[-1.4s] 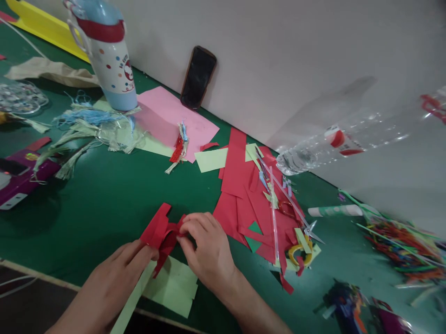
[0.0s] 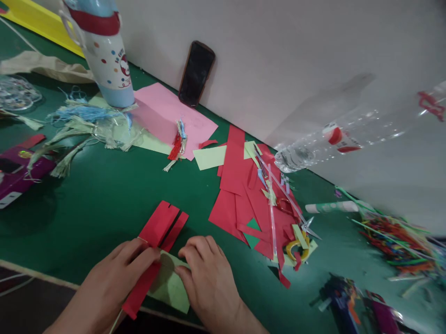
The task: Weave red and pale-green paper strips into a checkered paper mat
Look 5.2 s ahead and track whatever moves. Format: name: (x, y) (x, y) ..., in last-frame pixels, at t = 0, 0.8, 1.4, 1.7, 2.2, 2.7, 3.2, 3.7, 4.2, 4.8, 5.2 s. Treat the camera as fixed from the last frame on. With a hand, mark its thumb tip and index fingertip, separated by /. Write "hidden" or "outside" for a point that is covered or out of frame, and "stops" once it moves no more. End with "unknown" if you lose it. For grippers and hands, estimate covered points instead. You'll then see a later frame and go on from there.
right hand: (180, 266)/(181, 261) (179, 262)/(177, 266) (176, 249)/(174, 236) (181, 225)/(171, 222) (174, 238)/(168, 230) (175, 238)/(175, 237) (172, 258)/(172, 249) (184, 262)/(179, 253) (186, 274)/(187, 231) (167, 232)/(168, 207) (189, 221)/(183, 208)

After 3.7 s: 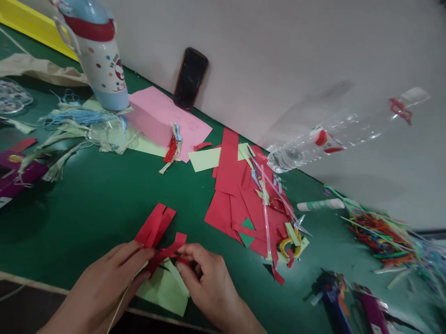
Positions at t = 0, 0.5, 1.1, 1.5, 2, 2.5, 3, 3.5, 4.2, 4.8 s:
left hand: (144, 268)/(155, 255) (134, 273)/(156, 263) (121, 276)/(155, 262) (139, 265)/(157, 253) (142, 270)/(160, 251) (137, 264)/(149, 244) (134, 267)/(134, 230) (139, 263)/(157, 257) (143, 268)/(157, 255) (149, 272)/(153, 257)
right hand: (181, 262)/(176, 254) (182, 274)/(183, 232) (163, 233)/(164, 208) (185, 222)/(179, 209) (180, 262)/(172, 268) (170, 287)/(168, 297) (161, 301)/(163, 311) (189, 247)/(180, 250) (192, 257)/(187, 249) (198, 275)/(185, 261)

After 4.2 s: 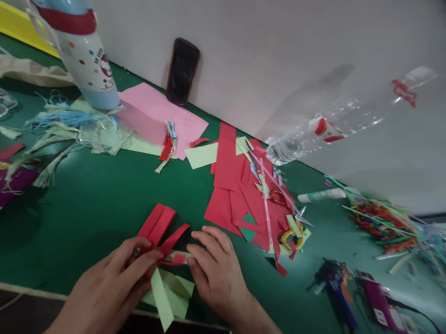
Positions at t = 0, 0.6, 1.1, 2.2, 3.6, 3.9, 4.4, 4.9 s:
red and pale-green woven paper mat: (160, 261) (160, 263) (162, 261) (156, 265) (155, 270) (155, 271) (154, 271) (154, 278)
left hand: (144, 269)/(158, 255) (150, 273)/(153, 258) (150, 277)/(161, 261) (156, 304)/(162, 273) (158, 311)/(160, 281) outside/(172, 287) (163, 331)/(175, 287) (145, 305)/(156, 268)
right hand: (193, 255)/(187, 248) (200, 274)/(185, 260) (195, 245)/(182, 226) (179, 296)/(169, 275) (186, 245)/(178, 228) (175, 241)/(162, 222) (154, 235)/(142, 217) (167, 291)/(160, 249)

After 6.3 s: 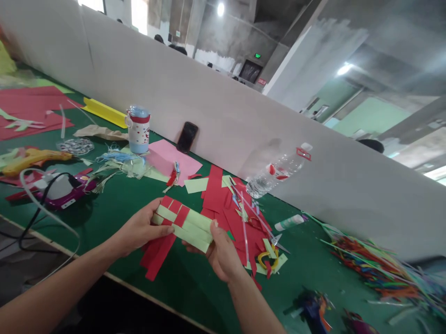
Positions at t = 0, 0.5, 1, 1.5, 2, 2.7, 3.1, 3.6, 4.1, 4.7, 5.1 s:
red and pale-green woven paper mat: (177, 226) (174, 229) (174, 214) (169, 209) (175, 214) (162, 248) (161, 248) (162, 246) (163, 244) stops
left hand: (175, 226)/(174, 209) (171, 232)/(168, 206) (167, 219)/(157, 183) (167, 209)/(157, 183) (175, 214)/(159, 188) (138, 280)/(155, 259) (144, 279)/(155, 260) (153, 254)/(156, 259) (155, 258)/(158, 256) (157, 263)/(156, 259) (156, 255)/(157, 256)
right hand: (208, 222)/(190, 223) (185, 234)/(187, 225) (187, 221)/(188, 218) (196, 212)/(185, 204) (176, 210)/(175, 201) (158, 248)/(157, 252) (181, 238)/(171, 239) (176, 274)/(177, 271) (168, 263)/(165, 261) (170, 263)/(165, 252) (176, 271)/(172, 265)

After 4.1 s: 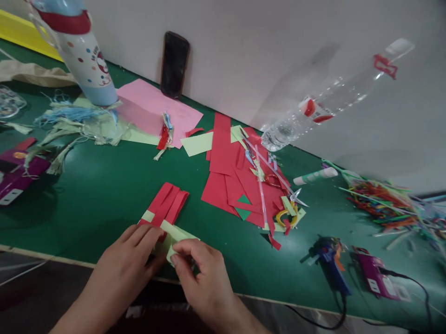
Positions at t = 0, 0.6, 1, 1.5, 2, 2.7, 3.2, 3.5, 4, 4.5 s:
right hand: (176, 254)/(171, 253) (178, 260)/(168, 248) (187, 266)/(181, 259) (197, 248)/(191, 250) (184, 254)/(189, 247) (170, 248)/(168, 248) (198, 229)/(193, 228) (181, 211)/(183, 195) (188, 229)/(177, 221) (184, 279)/(174, 276)

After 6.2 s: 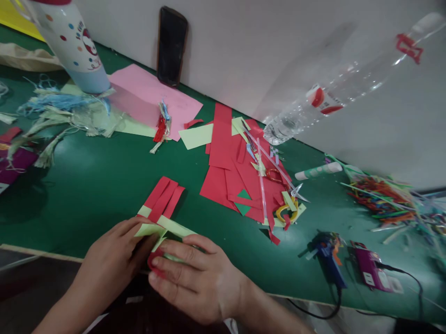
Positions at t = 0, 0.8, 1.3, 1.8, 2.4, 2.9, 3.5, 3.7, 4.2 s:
left hand: (154, 236)/(158, 235) (154, 236)/(161, 231) (155, 237)/(161, 234) (156, 237)/(162, 231) (161, 239)/(165, 223) (142, 234)/(169, 221) (135, 243)/(162, 229) (149, 233)/(164, 216) (164, 237)/(165, 223)
right hand: (166, 286)/(153, 280) (190, 256)/(172, 252) (163, 294)/(152, 292) (197, 242)/(186, 233) (196, 254)/(179, 242) (189, 263)/(176, 254) (198, 250)/(182, 236) (201, 232)/(187, 220) (197, 209)/(201, 195)

